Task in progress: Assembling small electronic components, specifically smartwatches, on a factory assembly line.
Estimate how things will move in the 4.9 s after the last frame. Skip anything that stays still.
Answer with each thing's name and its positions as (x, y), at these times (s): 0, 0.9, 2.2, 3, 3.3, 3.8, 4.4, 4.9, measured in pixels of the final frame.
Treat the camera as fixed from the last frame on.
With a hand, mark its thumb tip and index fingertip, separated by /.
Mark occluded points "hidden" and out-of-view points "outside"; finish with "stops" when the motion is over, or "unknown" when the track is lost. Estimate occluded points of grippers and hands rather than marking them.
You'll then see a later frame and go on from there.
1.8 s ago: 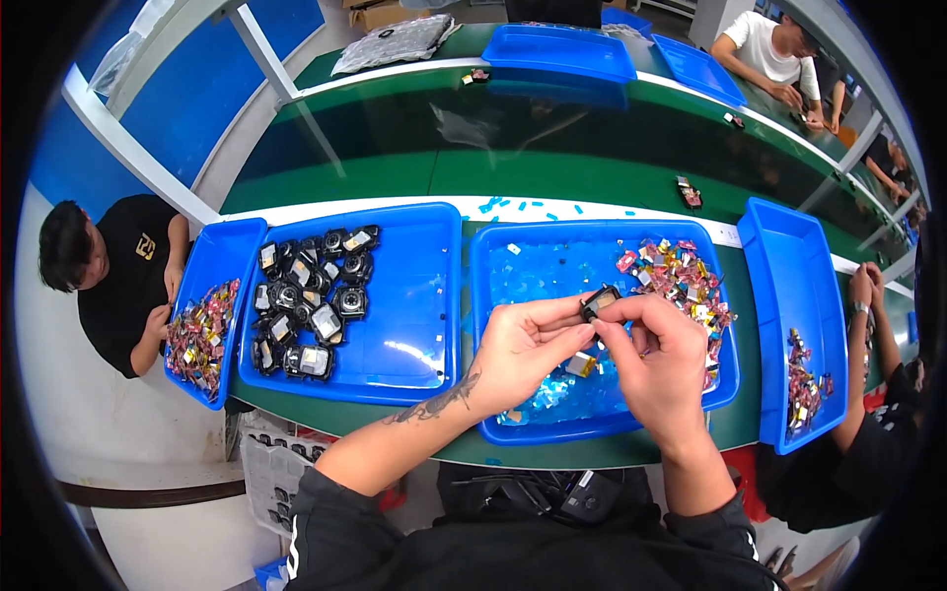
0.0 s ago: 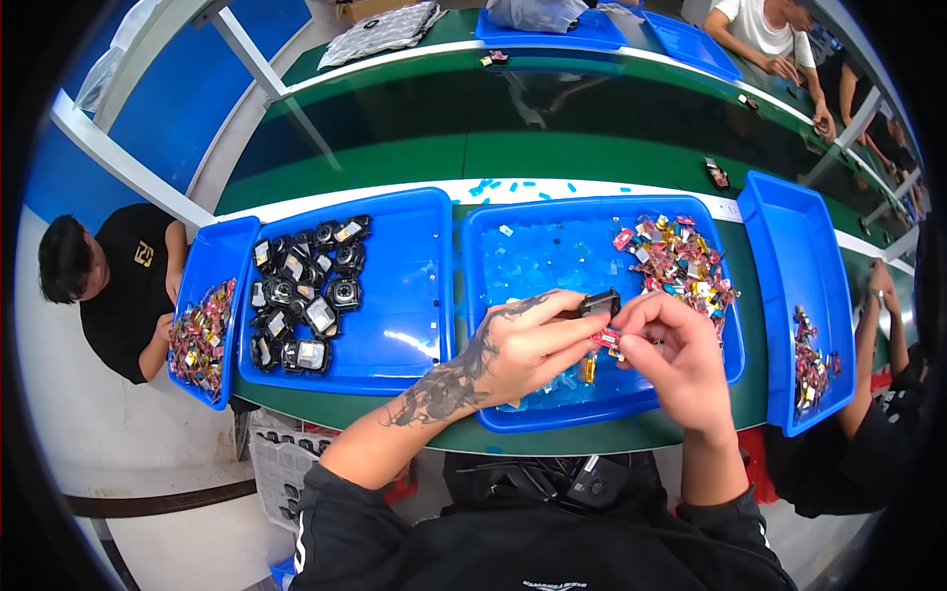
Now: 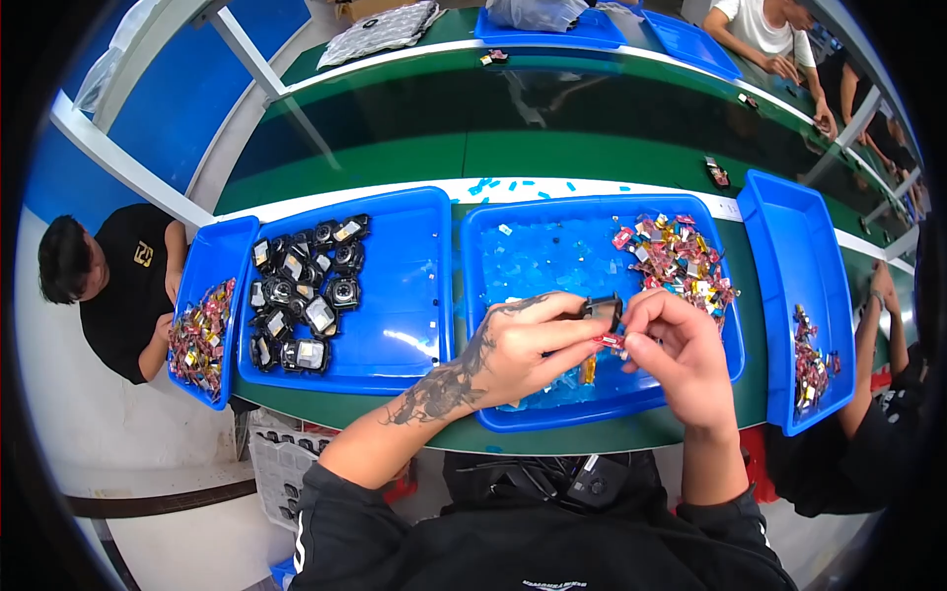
black smartwatch case: (601, 309) (592, 303) (580, 144) (601, 152) stops
red circuit board with battery: (610, 343) (598, 311) (569, 141) (594, 145) stops
black smartwatch case: hidden hidden hidden hidden (349, 229) (369, 206) (560, 288) (537, 280)
red circuit board with battery: hidden hidden hidden hidden (625, 237) (643, 228) (592, 320) (575, 299)
left hand: (582, 341)/(603, 322) (588, 328)/(584, 265) (389, 254)/(392, 287) (339, 214)/(329, 215) (354, 235)/(340, 225) (381, 224)/(365, 195) (602, 302)/(598, 283) (581, 289)/(579, 277)
right hand: (622, 338)/(626, 329) (605, 319)/(635, 294) (572, 149)/(583, 130) (516, 315)/(531, 299) (637, 270)/(637, 263) (652, 241)/(654, 227) (612, 281)/(619, 271) (605, 318)/(608, 311)

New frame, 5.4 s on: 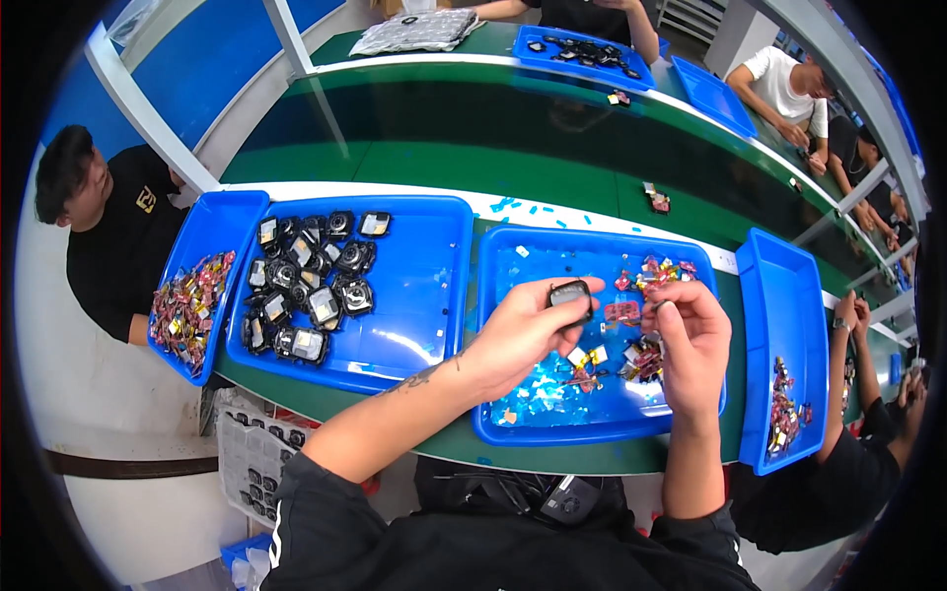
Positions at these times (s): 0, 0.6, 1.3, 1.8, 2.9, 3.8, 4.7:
black smartwatch case: (570, 298) (632, 318) (627, 312) (624, 317) (612, 323) (617, 352) (608, 326)
red circuit board with battery: (621, 312) (593, 349) (601, 356) (604, 362) (617, 349) (623, 340) (591, 328)
left hand: (587, 302)/(598, 284) (570, 348)/(570, 288) (586, 338)/(604, 297) (587, 343)/(603, 304) (584, 347)/(610, 326) (592, 358)/(600, 348) (589, 344)/(595, 291)
right hand: (654, 307)/(649, 298) (586, 330)/(581, 319) (611, 337)/(619, 328) (608, 337)/(621, 337) (629, 346)/(622, 338) (618, 350)/(628, 337) (597, 347)/(623, 301)

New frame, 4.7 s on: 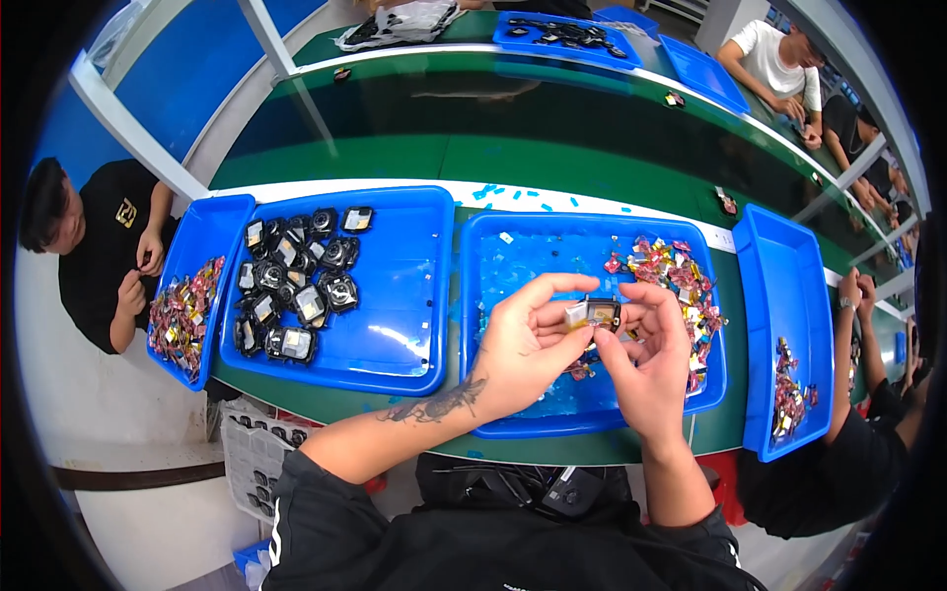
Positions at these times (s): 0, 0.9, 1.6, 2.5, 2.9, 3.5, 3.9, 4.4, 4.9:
black smartwatch case: (602, 313) (650, 181) stops
red circuit board with battery: (583, 316) (646, 176) stops
black smartwatch case: (358, 219) (369, 220) (509, 249) (534, 302) (548, 332) (585, 292) (586, 298) (588, 304) (584, 288)
red circuit board with battery: hidden hidden (592, 344) (585, 319) (595, 334) (582, 343) (588, 345) (583, 349) (602, 324)
left hand: (588, 331)/(593, 275) (370, 226)/(366, 189) (513, 217)/(518, 190) (580, 321)/(579, 314) (586, 343)/(592, 342) (575, 326)/(592, 266) (580, 333)/(597, 277) (574, 338)/(594, 285) (569, 325)/(598, 293)
right hand: (597, 334)/(623, 285) (640, 158)/(646, 148) (611, 355)/(613, 342) (626, 311)/(615, 288) (596, 339)/(592, 326) (598, 313)/(596, 301) (596, 317)/(600, 307) (589, 322)/(606, 318) (608, 335)/(612, 324)

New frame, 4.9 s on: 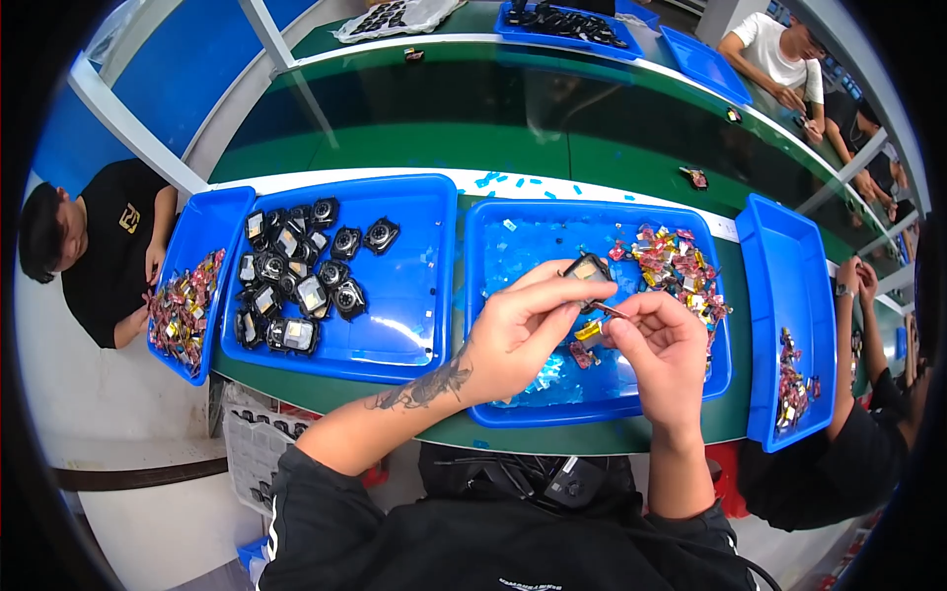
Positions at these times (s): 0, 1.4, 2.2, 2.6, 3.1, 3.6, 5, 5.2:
black smartwatch case: (587, 273) (581, 326) (554, 353) (563, 319) (582, 308) (565, 296) (608, 154) (608, 154)
red circuit board with battery: (605, 312) (597, 325) (570, 347) (580, 320) (589, 341) (574, 329) (617, 158) (617, 158)
black smartwatch case: (380, 235) (380, 235) (380, 235) (380, 235) (380, 235) (380, 235) (480, 266) (507, 267)
left hand: (572, 313)/(601, 280) (585, 317)/(601, 308) (589, 323)/(607, 333) (583, 310)/(606, 288) (589, 333)/(603, 278) (581, 316)/(593, 261) (500, 276)/(514, 239) (538, 314)/(549, 284)
right hand: (612, 323)/(615, 312) (622, 314)/(622, 308) (623, 348)/(625, 334) (619, 316)/(633, 298) (607, 316)/(626, 285) (601, 309)/(610, 261) (568, 351)/(571, 338) (579, 318)/(583, 301)

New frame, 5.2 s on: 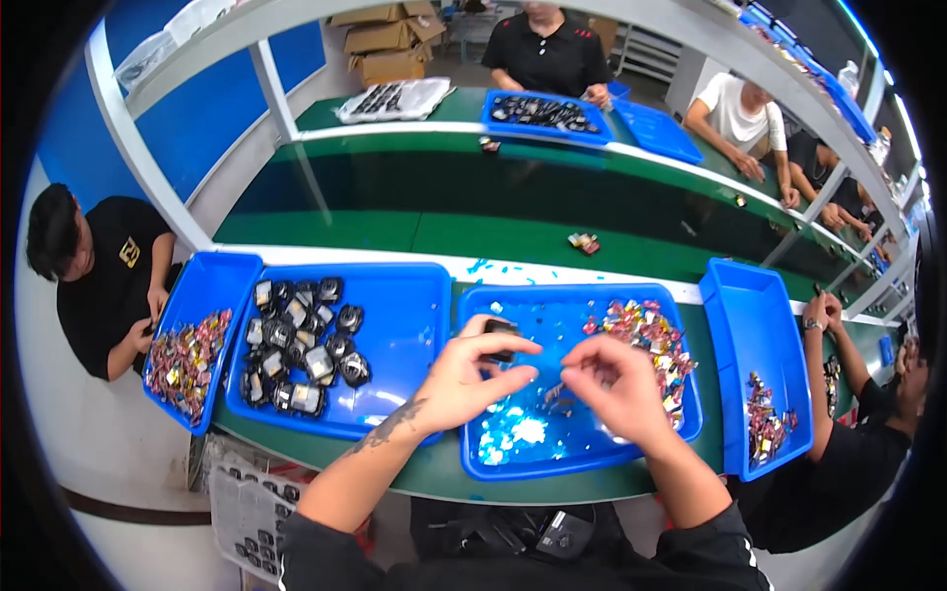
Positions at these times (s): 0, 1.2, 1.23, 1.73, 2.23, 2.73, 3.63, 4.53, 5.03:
black smartwatch case: (500, 338) (517, 356) (517, 354) (529, 368) (539, 346) (557, 350) (557, 346) (560, 378) (561, 364)
red circuit board with battery: (559, 390) (551, 371) (551, 369) (561, 387) (550, 361) (555, 381) (565, 373) (562, 378) (559, 377)
left hand: (528, 378)/(537, 352) (546, 378)/(540, 369) (546, 376)/(540, 369) (548, 384)/(558, 376) (535, 351)/(541, 324) unknown
right hand: (564, 380)/(567, 365) (573, 373)/(575, 364) (580, 374)/(581, 364) (564, 380)/(568, 363) (556, 356)/(559, 347) (566, 367)/(565, 358) (575, 388)/(581, 367) (578, 394)/(587, 378) (576, 382)/(601, 365)

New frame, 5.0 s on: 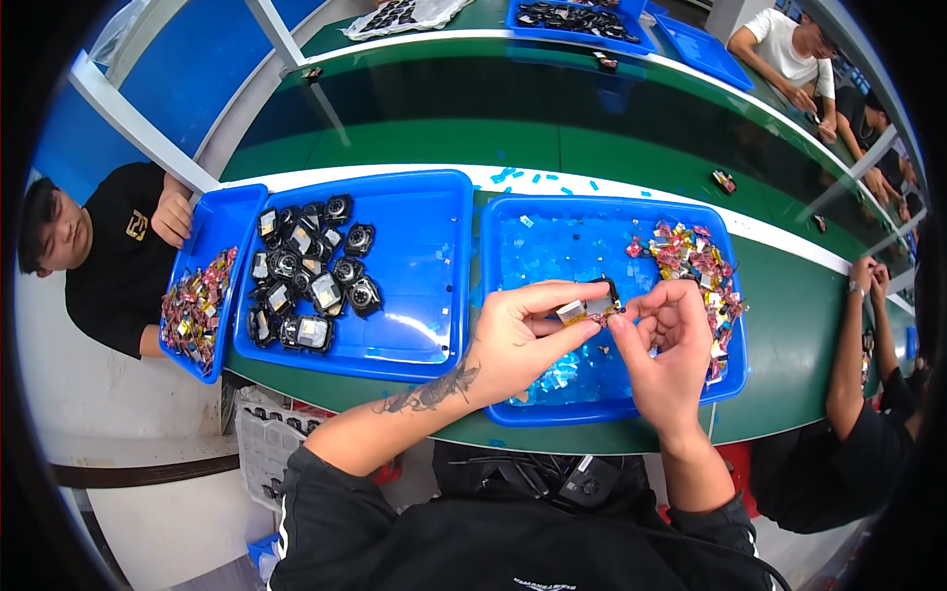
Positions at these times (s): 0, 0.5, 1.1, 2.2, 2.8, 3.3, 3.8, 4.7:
black smartwatch case: (598, 298) (599, 298) (644, 151) (688, 167) stops
red circuit board with battery: (595, 313) (580, 313) (632, 146) (683, 161) stops
black smartwatch case: hidden hidden hidden (524, 228) (561, 280) (552, 283) (566, 272) (585, 276)
red circuit board with battery: hidden hidden hidden (639, 232) (597, 321) (593, 307) (635, 302) (600, 320)
left hand: (588, 330)/(601, 290) (595, 327)/(582, 257) (439, 267)/(424, 235) (527, 235)/(539, 200) (596, 317)/(593, 298) (589, 312)/(586, 302) (575, 277)/(583, 235) (570, 288)/(580, 256)
right hand: (614, 321)/(644, 302) (609, 318)/(639, 293) (635, 164)/(655, 140) (649, 231)/(660, 228) (600, 298)/(611, 294) (606, 366)/(612, 353) (654, 309)/(661, 296) (612, 316)/(618, 300)

